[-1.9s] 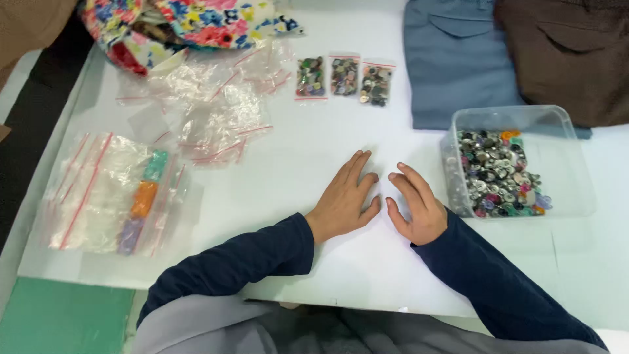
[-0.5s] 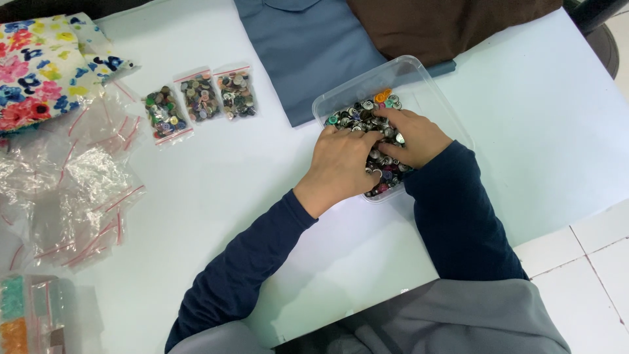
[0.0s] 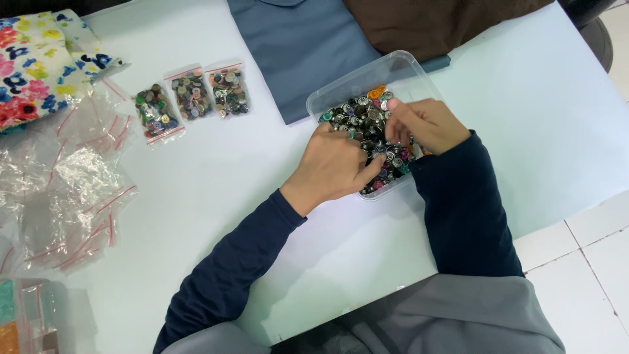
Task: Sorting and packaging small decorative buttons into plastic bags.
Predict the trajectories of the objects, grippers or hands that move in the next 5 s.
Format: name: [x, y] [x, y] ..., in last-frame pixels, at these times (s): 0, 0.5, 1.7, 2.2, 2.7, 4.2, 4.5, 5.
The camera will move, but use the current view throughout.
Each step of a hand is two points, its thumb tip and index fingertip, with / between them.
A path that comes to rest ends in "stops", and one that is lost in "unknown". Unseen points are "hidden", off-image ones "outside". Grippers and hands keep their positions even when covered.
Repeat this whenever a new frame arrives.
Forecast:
translucent purple button: hidden hidden hidden hidden hidden [322, 134] [258, 164] [258, 192]
translucent purple button: hidden hidden hidden hidden hidden hidden [319, 165] [280, 182]
left hand: [378, 155]/[352, 176] [382, 169]/[367, 113] [363, 171]/[359, 152] [361, 163]/[364, 148] [359, 157]/[359, 156] [331, 139]/[322, 129] [261, 172]/[256, 154] [259, 198]/[253, 189]
right hand: [390, 99]/[388, 137] [382, 112]/[374, 129] [376, 119]/[383, 148] [385, 135]/[388, 134] [382, 148]/[381, 146] [374, 115]/[373, 100] [317, 169]/[314, 162] [277, 185]/[281, 176]

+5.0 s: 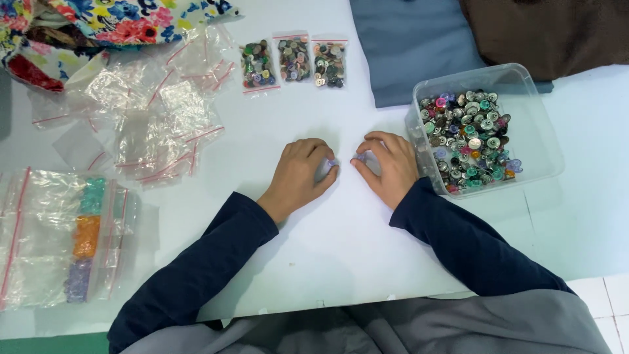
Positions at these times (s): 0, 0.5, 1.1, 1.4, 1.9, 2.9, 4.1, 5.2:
translucent purple button: [359, 157] [358, 156] [345, 158] stops
left hand: [334, 167]/[331, 158] [333, 166]/[333, 156] [338, 169]/[336, 151] [395, 151]/[396, 129] [430, 149]/[431, 150] [432, 159]/[434, 162] [454, 112]/[469, 96] [402, 105]/[403, 95]
right hand: [355, 160]/[361, 152] [353, 160]/[357, 150] [350, 171]/[358, 153] [412, 166]/[422, 150] [453, 136]/[456, 127] [464, 130]/[454, 130] [443, 142]/[444, 140] [446, 141]/[437, 132]

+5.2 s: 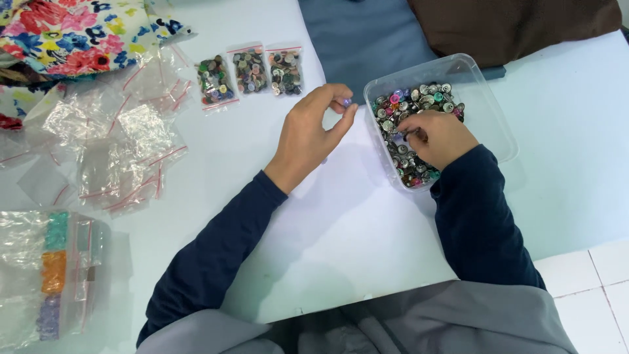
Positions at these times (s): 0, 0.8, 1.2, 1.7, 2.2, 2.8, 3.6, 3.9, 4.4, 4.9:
translucent purple button: [296, 170] [296, 170] [296, 170] [296, 170] [296, 170] [296, 170] [279, 172] stops
translucent purple button: [347, 102] [350, 127] [267, 170] [254, 177] [253, 178] hidden hidden hidden [249, 180] [249, 180]
translucent purple button: [400, 136] [396, 121] [295, 187] [273, 176] hidden hidden [329, 159] stops
left hand: [353, 107]/[352, 97] [353, 134]/[355, 122] [270, 173]/[267, 165] [257, 181]/[252, 174] [255, 183]/[251, 177] [266, 185]/[256, 164] [276, 179]/[274, 171] [280, 180]/[273, 165] [398, 127]/[399, 106] [397, 117]/[399, 104]
right hand: [411, 134]/[402, 127] [405, 121]/[396, 115] [298, 188]/[292, 182] [274, 179]/[271, 171] [297, 177]/[293, 159] [308, 171]/[306, 156] [331, 163]/[325, 153] [322, 175]/[315, 163] [438, 96]/[422, 86] [423, 129]/[409, 99]

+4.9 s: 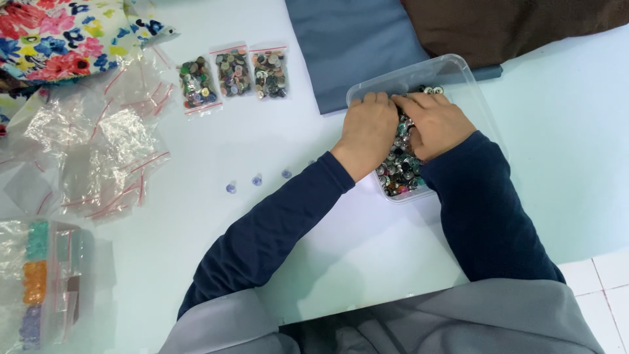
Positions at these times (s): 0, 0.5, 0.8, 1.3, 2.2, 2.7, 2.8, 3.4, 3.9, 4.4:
translucent purple button: hidden hidden hidden hidden [321, 154] [287, 184] [285, 184] [288, 177] stops
translucent purple button: hidden hidden hidden [410, 136] [368, 157] [313, 179] [313, 179] [312, 173] [311, 175] hidden
left hand: [384, 120]/[386, 107] [381, 116]/[380, 123] [378, 113]/[389, 106] [376, 127]/[381, 126] [319, 161]/[318, 157] [281, 190]/[284, 178] [279, 190]/[281, 170] [282, 183]/[286, 169] [279, 187]/[282, 166] [360, 144]/[366, 117]
right hand: [413, 132]/[398, 100] [417, 134]/[409, 125] [413, 126]/[405, 113] [408, 140]/[410, 128] [365, 156]/[363, 148] [314, 181]/[310, 175] [315, 179]/[309, 173] [313, 175]/[300, 164] [312, 178]/[302, 165] [387, 146]/[373, 135]

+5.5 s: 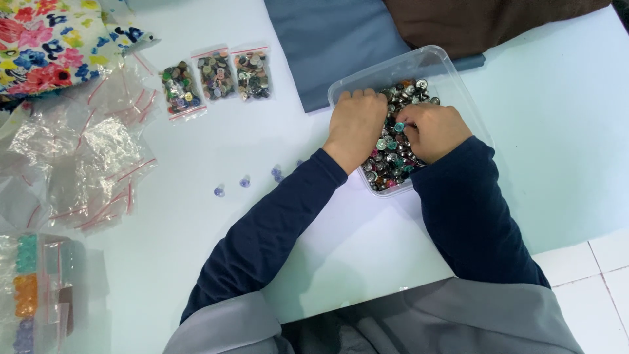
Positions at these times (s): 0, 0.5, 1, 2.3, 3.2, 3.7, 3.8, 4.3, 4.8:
translucent purple button: hidden hidden hidden [229, 204] [224, 190] [226, 190] [226, 190] [231, 197] [231, 197]
translucent purple button: hidden [405, 122] [408, 123] [253, 203] [248, 185] [253, 188] stops
left hand: [368, 112]/[372, 111] [370, 109]/[372, 112] [372, 108]/[374, 111] [224, 214]/[224, 206] [227, 203]/[229, 185] [228, 202]/[230, 185] [227, 203]/[230, 186] [224, 212]/[224, 177] [346, 150]/[352, 126]
right hand: [404, 130]/[402, 121] [413, 117]/[401, 118] [407, 130]/[404, 122] [256, 206]/[252, 201] [255, 191]/[246, 186] [253, 194]/[247, 185] [253, 192]/[249, 186] [251, 193]/[245, 181] [394, 101]/[401, 57]

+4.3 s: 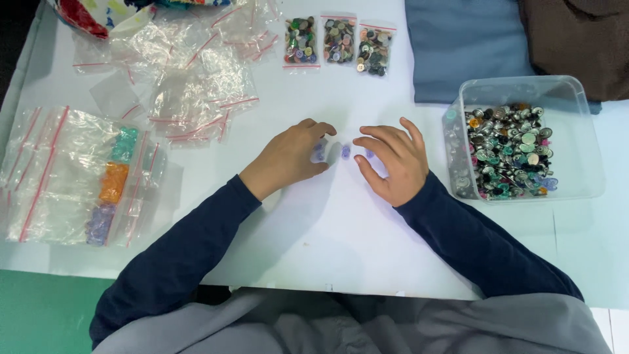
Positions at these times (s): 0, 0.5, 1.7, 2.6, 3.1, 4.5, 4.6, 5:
translucent purple button: hidden hidden hidden [507, 148] [532, 125] hidden hidden hidden
left hand: [322, 166]/[331, 134] [478, 143]/[498, 121] [509, 119]/[513, 111] [470, 160]/[481, 126] [512, 129]/[537, 93] [462, 128]/[475, 140] [463, 130]/[476, 139] [507, 121]/[499, 121]
right hand: [356, 156]/[355, 142] [549, 110]/[585, 69] [528, 125]/[526, 107] [503, 163]/[508, 141] [526, 129]/[531, 115] [492, 200]/[508, 127] [490, 198]/[506, 128] [535, 123]/[546, 102]

